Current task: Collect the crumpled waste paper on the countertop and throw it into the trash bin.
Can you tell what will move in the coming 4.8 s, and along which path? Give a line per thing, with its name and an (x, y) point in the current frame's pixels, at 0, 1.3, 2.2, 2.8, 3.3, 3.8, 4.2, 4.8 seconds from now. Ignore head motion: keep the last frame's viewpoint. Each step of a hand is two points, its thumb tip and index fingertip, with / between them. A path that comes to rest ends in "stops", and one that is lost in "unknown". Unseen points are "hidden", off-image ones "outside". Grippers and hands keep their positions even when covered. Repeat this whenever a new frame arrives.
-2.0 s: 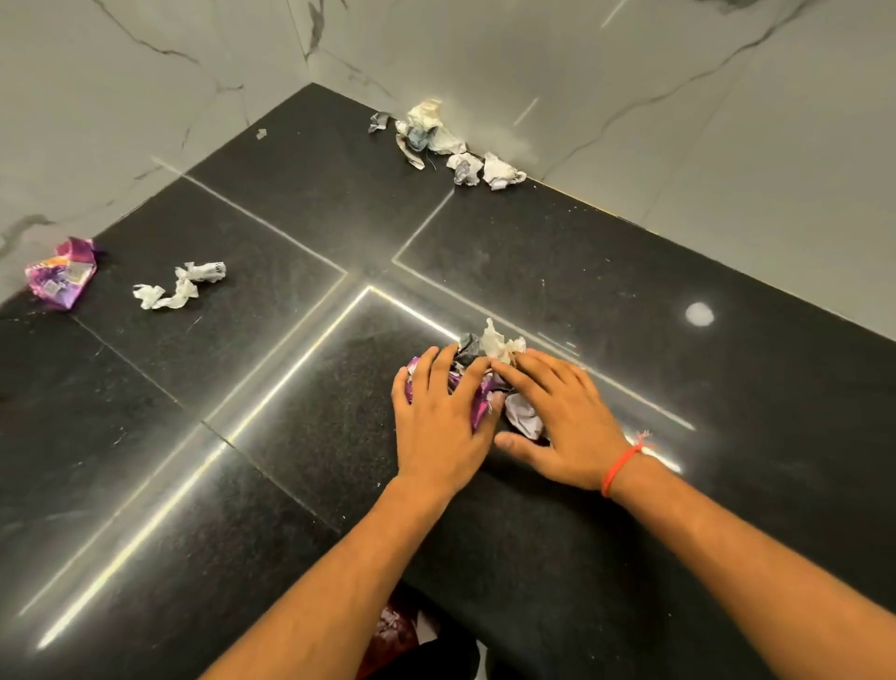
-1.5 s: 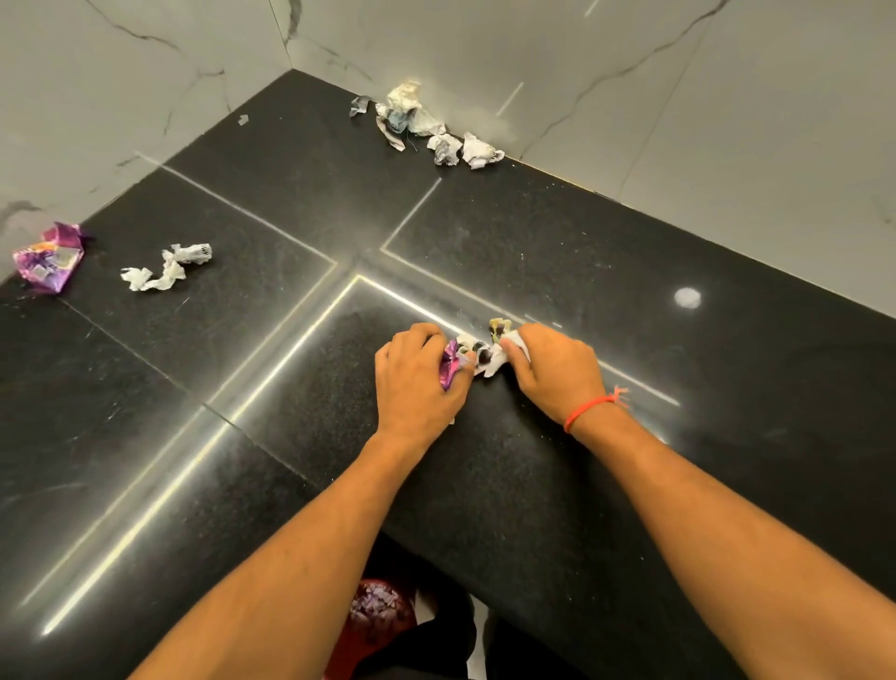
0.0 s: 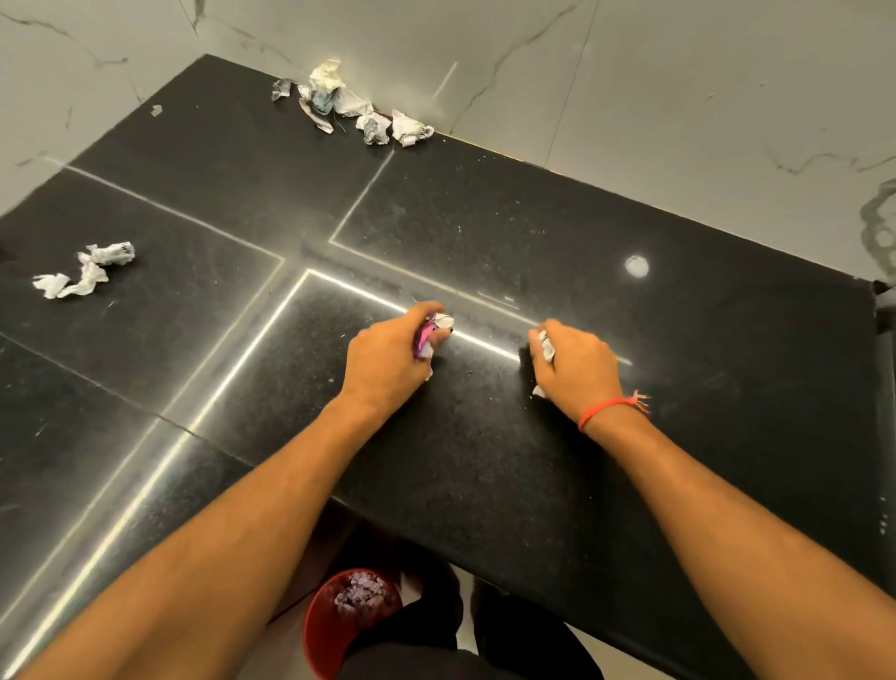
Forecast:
purple wrapper and paper bunch: (433, 334) outside (312, 646) hidden hidden hidden hidden hidden
crumpled white paper bunch: (542, 355) outside (345, 643) hidden hidden hidden hidden hidden
left hand: (439, 331)/(440, 304) outside (320, 650)/(335, 648) outside outside outside/(235, 658) (388, 665)/(335, 530) (357, 318)/(321, 268)
right hand: (536, 337)/(543, 351) outside (341, 609)/(329, 631) (363, 637)/(337, 669) outside (493, 573)/(390, 547) (639, 452)/(506, 425) (554, 216)/(474, 222)

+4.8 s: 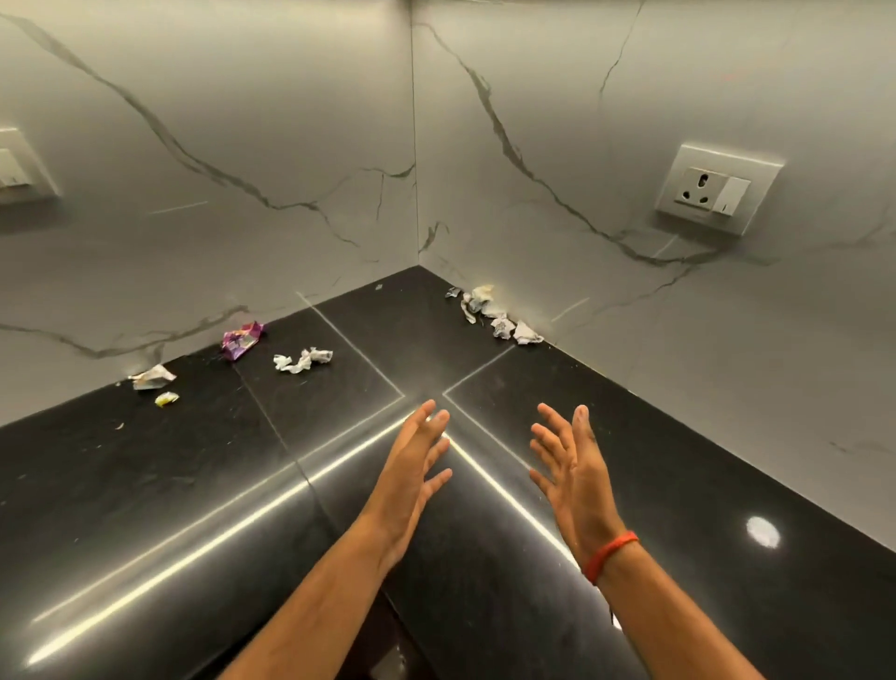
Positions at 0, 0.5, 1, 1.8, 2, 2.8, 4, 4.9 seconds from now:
crumpled cream and grey paper: (479, 301) (479, 301) (475, 294) (486, 312) (476, 334) (468, 440) outside hidden
crumpled white paper wad: (515, 331) (515, 331) (515, 331) (529, 343) (542, 367) (562, 451) outside hidden
small crumpled white paper: (491, 311) (491, 311) (491, 311) (493, 323) (489, 347) hidden hidden hidden
left hand: (450, 421)/(439, 397) (453, 323)/(439, 312) (479, 289)/(450, 268) (481, 312)/(473, 316) (472, 327)/(472, 344) (458, 429)/(460, 450) outside outside
right hand: (577, 407)/(536, 400) (502, 313)/(505, 323) (484, 332)/(500, 309) (533, 326)/(523, 333) (540, 348)/(535, 355) (563, 432)/(559, 452) outside outside

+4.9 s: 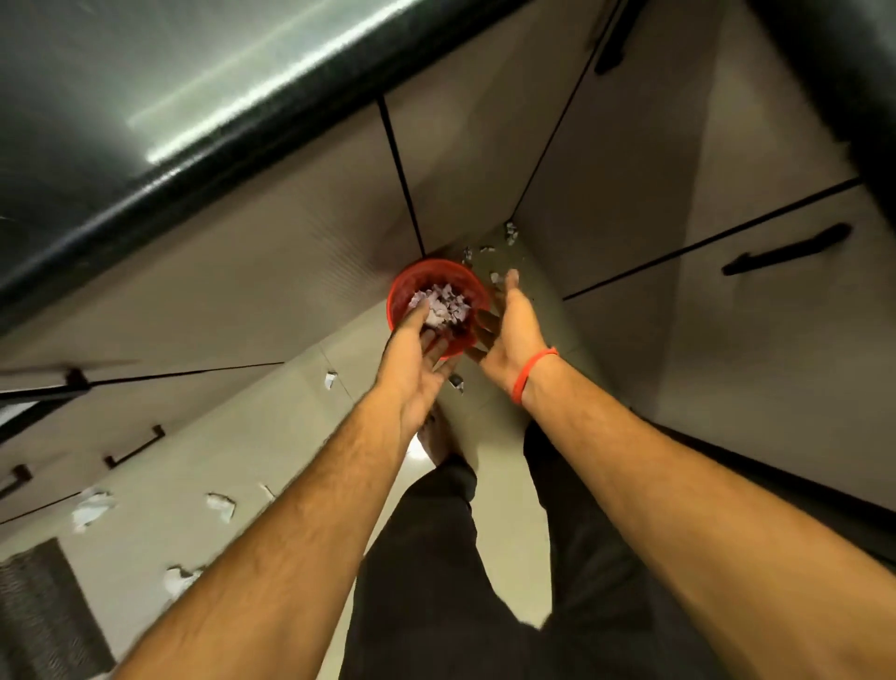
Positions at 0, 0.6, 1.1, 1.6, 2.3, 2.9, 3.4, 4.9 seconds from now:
long twisted white paper: outside outside outside outside outside outside outside (522, 366)
pink and purple snack wrapper: outside outside outside outside outside outside outside (477, 363)
folded off-white paper scrap: outside outside outside outside outside outside hidden (477, 338)
left hand: (433, 304)/(438, 308) outside unknown
right hand: (505, 273)/(463, 293) outside unknown

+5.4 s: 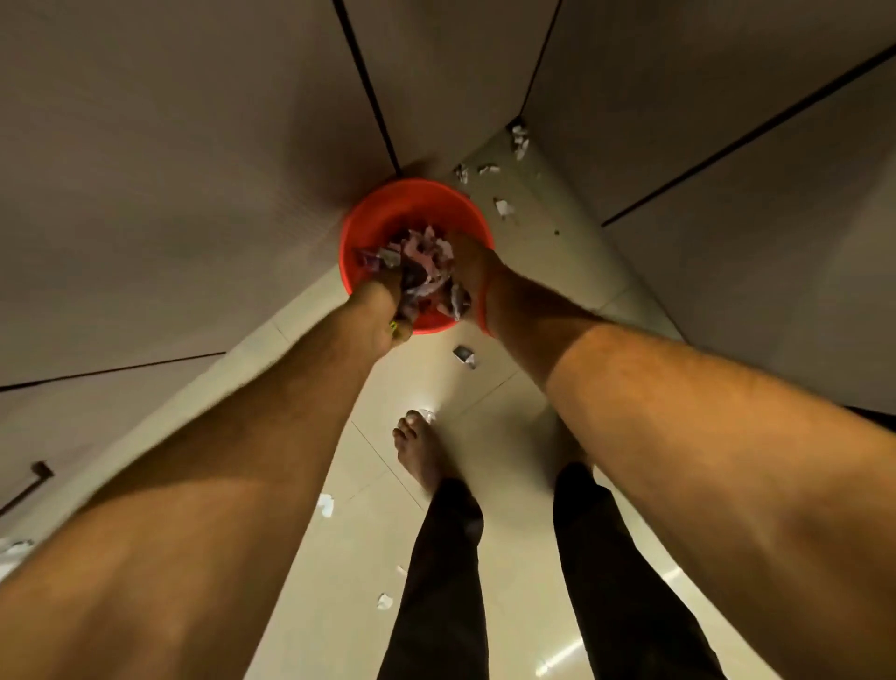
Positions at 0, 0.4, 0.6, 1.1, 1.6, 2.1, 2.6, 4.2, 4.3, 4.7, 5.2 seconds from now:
pink and purple snack wrapper: (439, 285) (414, 274) stops
small yellow and white scrap: (480, 389) (480, 389) (480, 389) (480, 389) (476, 381) (459, 387) (444, 329) (390, 258) stops
small dark printed scrap: (465, 356) (465, 356) (465, 356) (465, 356) (458, 357) (455, 349) (450, 336) hidden hidden hidden hidden
torn white paper scrap: hidden (430, 422) (430, 422) (430, 422) (431, 405) (436, 410) (403, 355) hidden hidden hidden hidden
small printed paper scrap: (461, 174) (461, 174) (461, 174) (461, 174) (461, 174) (461, 174) (461, 174) (461, 174) (477, 175) (491, 217) (516, 293)
crumpled printed paper scrap: (519, 140) (519, 140) (519, 140) (519, 140) (519, 140) (519, 140) (519, 140) (519, 140) (521, 151) (528, 198) (540, 275)
right hand: (440, 248)/(426, 268) (477, 228)/(462, 258) (500, 234)/(472, 268) (500, 420)/(492, 371) (488, 386)/(459, 357) (461, 395)/(457, 389) (436, 341)/(438, 327) (501, 181)/(507, 150) (500, 177)/(504, 137) (525, 196)/(517, 179) (530, 278)/(532, 266)

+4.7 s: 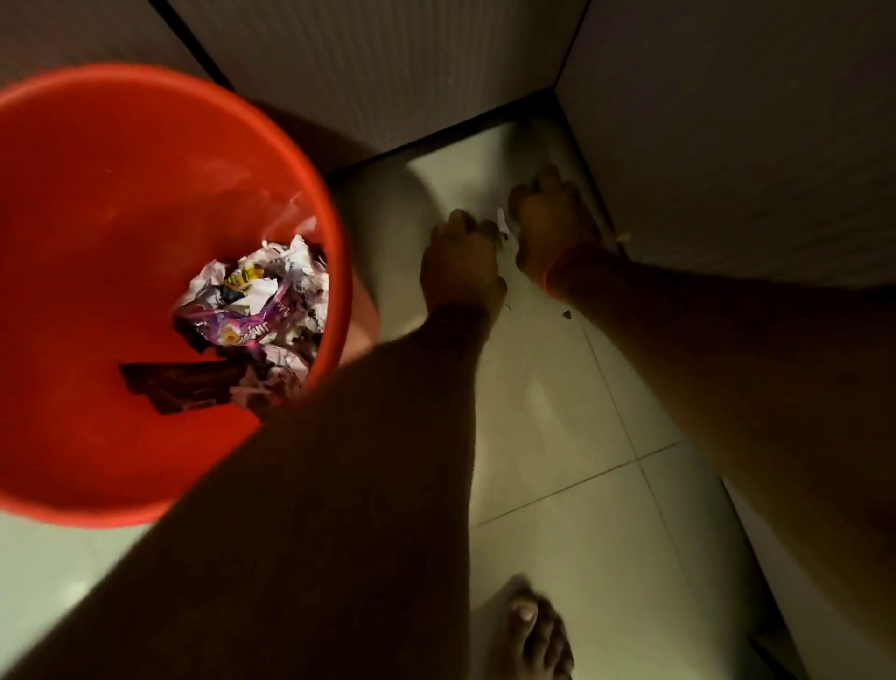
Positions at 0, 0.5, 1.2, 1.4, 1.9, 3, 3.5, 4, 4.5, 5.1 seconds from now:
small printed paper scrap: (397, 233) outside hidden hidden hidden hidden hidden hidden hidden hidden
crumpled printed paper scrap: (524, 226) (485, 429) hidden hidden hidden hidden hidden hidden hidden hidden
left hand: (487, 264)/(490, 234) (427, 448)/(440, 431) outside outside (21, 452)/(34, 434) unknown
right hand: (526, 237)/(519, 206) (461, 422)/(477, 389) outside outside (26, 451)/(30, 427) unknown

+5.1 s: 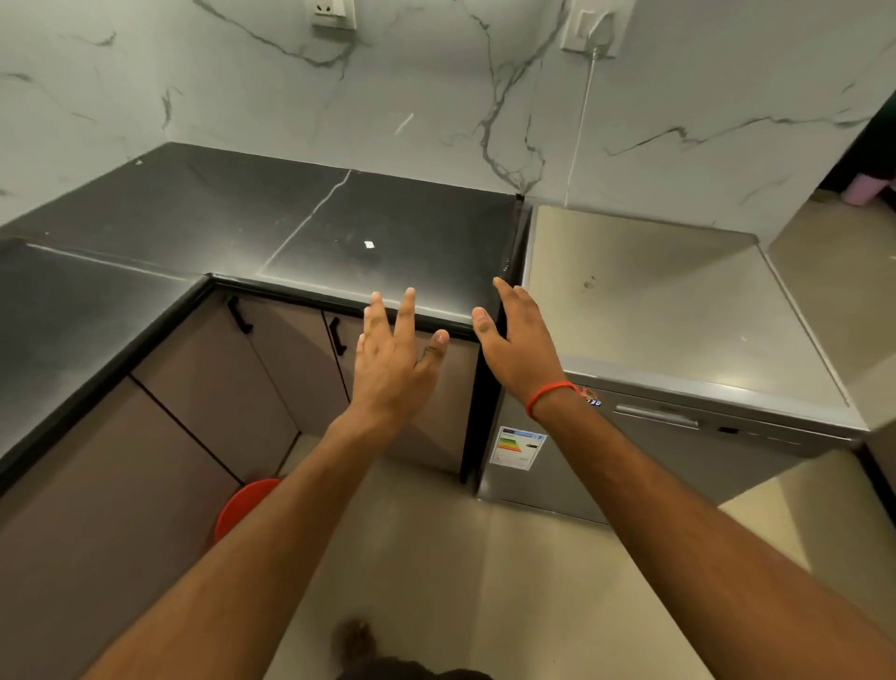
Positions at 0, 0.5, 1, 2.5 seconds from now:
small square white paper piece: (370, 244) (370, 244) (371, 239) (260, 502)
left hand: (442, 329)/(408, 286) (366, 274)/(344, 253) (373, 251)/(367, 237) (240, 537)/(246, 527)
right hand: (478, 309)/(498, 276) (394, 272)/(408, 249) (377, 262)/(387, 247) (259, 507)/(263, 510)

